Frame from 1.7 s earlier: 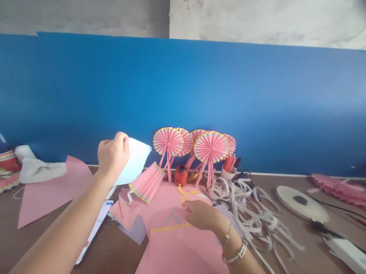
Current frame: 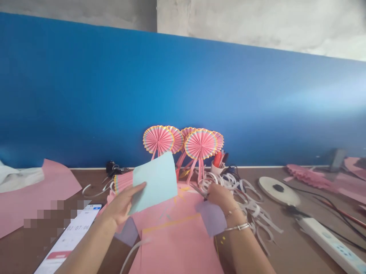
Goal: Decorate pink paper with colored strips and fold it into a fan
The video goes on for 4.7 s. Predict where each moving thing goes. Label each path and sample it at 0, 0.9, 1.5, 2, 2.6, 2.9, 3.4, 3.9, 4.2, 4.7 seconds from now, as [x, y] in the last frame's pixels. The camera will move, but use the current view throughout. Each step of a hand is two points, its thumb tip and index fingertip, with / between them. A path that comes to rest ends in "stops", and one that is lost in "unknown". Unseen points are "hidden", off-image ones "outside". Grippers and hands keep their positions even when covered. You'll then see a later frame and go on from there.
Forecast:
light blue paper sheet: [154, 183] [133, 211] [151, 193] [148, 193] [152, 194] [154, 191] [159, 190] [165, 203] [167, 208] [169, 222]
small purple paper square: [212, 218] [211, 208] [196, 197] [190, 200] [193, 202] stops
black-handled scissors: hidden hidden hidden hidden [211, 203] [213, 201] [206, 191] [192, 208] [198, 205] [199, 207]
left hand: [149, 184]/[150, 186] [121, 206]/[126, 202] [142, 197]/[143, 191] [140, 196]/[140, 190] [142, 194]/[142, 192] [143, 191]/[144, 191] [147, 193]/[149, 190] [154, 206]/[156, 202] [157, 216]/[159, 211] [153, 214]/[147, 188]
right hand: [214, 197]/[209, 196] [219, 196]/[210, 194] [208, 191]/[201, 187] [199, 190]/[194, 189] [216, 201]/[212, 195] [219, 209]/[212, 201] [204, 191]/[201, 186] [186, 212]/[189, 201] [191, 207]/[196, 198] [196, 215]/[195, 203]

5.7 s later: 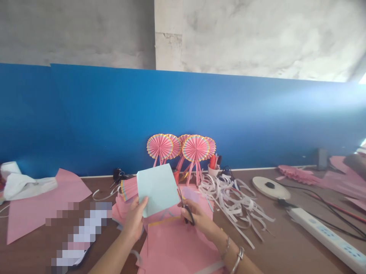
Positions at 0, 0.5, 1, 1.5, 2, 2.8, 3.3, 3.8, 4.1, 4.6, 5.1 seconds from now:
light blue paper sheet: [158, 190] [163, 192] [162, 193] [162, 192] [162, 192] [162, 192] [163, 192] [163, 193] [167, 197] stops
left hand: [151, 196]/[151, 194] [153, 198]/[154, 194] [153, 198]/[153, 194] [154, 198]/[154, 194] [154, 199]/[154, 195] [155, 198]/[155, 195] [155, 199]/[154, 195] [155, 199]/[154, 194] [159, 201]/[159, 197] stops
right hand: [180, 208]/[179, 209] [181, 207]/[179, 209] [180, 207]/[180, 209] [180, 207]/[179, 208] [180, 207]/[178, 207] [178, 210]/[178, 208] [177, 211]/[179, 209] [178, 214]/[179, 210] [186, 213]/[181, 206] stops

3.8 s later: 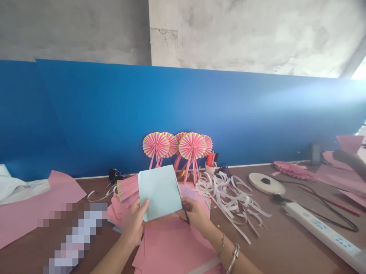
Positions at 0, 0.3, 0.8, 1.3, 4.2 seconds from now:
black-handled scissors: [183, 204] [186, 203] [186, 201] [185, 199] [207, 193]
right hand: [175, 213]/[176, 208] [183, 211]/[178, 204] [184, 211]/[178, 203] [185, 211]/[178, 204] [204, 196]/[206, 192]

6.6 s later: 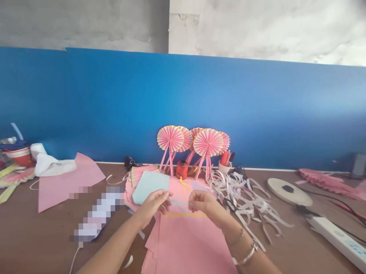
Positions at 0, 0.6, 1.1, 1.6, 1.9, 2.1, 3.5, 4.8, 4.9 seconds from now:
long light blue paper strip: [179, 205] [178, 207] [177, 213] [176, 215] [176, 215] [177, 215] [174, 211] [175, 208] [175, 208]
left hand: [169, 191]/[172, 197] [167, 205]/[165, 210] [164, 210]/[160, 216] [161, 212]/[158, 218] [161, 213]/[158, 219] [160, 214]/[159, 219] [158, 217]/[159, 219] stops
right hand: [190, 206]/[191, 205] [193, 207]/[193, 209] [194, 214]/[188, 213] [196, 217]/[189, 213] [197, 217]/[190, 213] [196, 218]/[190, 215] stops

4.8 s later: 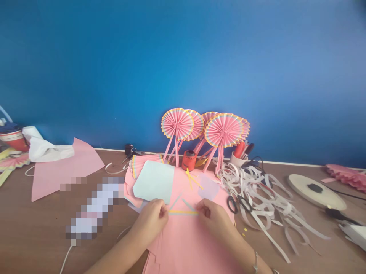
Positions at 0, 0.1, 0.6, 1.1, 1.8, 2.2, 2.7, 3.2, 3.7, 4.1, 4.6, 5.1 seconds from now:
long light blue paper strip: [183, 214] [183, 214] [183, 214] [194, 222] [179, 229] [179, 230] [172, 224] stops
short light blue paper strip: [188, 205] [188, 205] [188, 205] [188, 205] [186, 205] [185, 207] [187, 215] [197, 210] [201, 214] stops
pink sheet with yellow strip: [193, 245] [193, 245] [193, 245] [193, 245] [193, 245] [193, 245] [199, 254] stops
left hand: [160, 212]/[162, 217] [160, 212]/[162, 217] [158, 214]/[162, 214] [176, 232]/[190, 231] [180, 251]/[193, 242] [180, 250]/[192, 242] [182, 247]/[194, 240] [174, 237]/[182, 241] [176, 233]/[187, 234] [177, 231]/[188, 232] [177, 229]/[189, 228] [178, 230]/[188, 232]
right hand: [202, 217]/[197, 214] [202, 217]/[197, 214] [206, 217]/[199, 213] [202, 211]/[199, 213] [198, 210]/[194, 214] [199, 209]/[194, 213] [197, 210]/[194, 213] [204, 209]/[204, 209] [206, 213]/[204, 205] stops

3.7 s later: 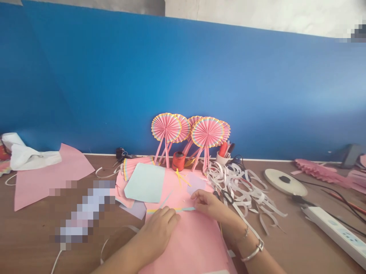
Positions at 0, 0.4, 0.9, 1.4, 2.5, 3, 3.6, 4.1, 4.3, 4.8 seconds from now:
left hand: [166, 228]/[177, 228] [167, 226]/[178, 226] [167, 224]/[178, 223] [168, 225]/[178, 226] [168, 224]/[179, 221] [166, 224]/[179, 221] [167, 223]/[179, 222] [167, 227]/[182, 213] stops
right hand: [194, 207]/[192, 201] [194, 208]/[192, 202] [194, 209]/[192, 203] [194, 209]/[192, 202] [194, 208]/[192, 201] [195, 208]/[192, 201] [194, 208]/[192, 201] [198, 209]/[195, 202] [203, 208]/[198, 203] [206, 209]/[199, 204]

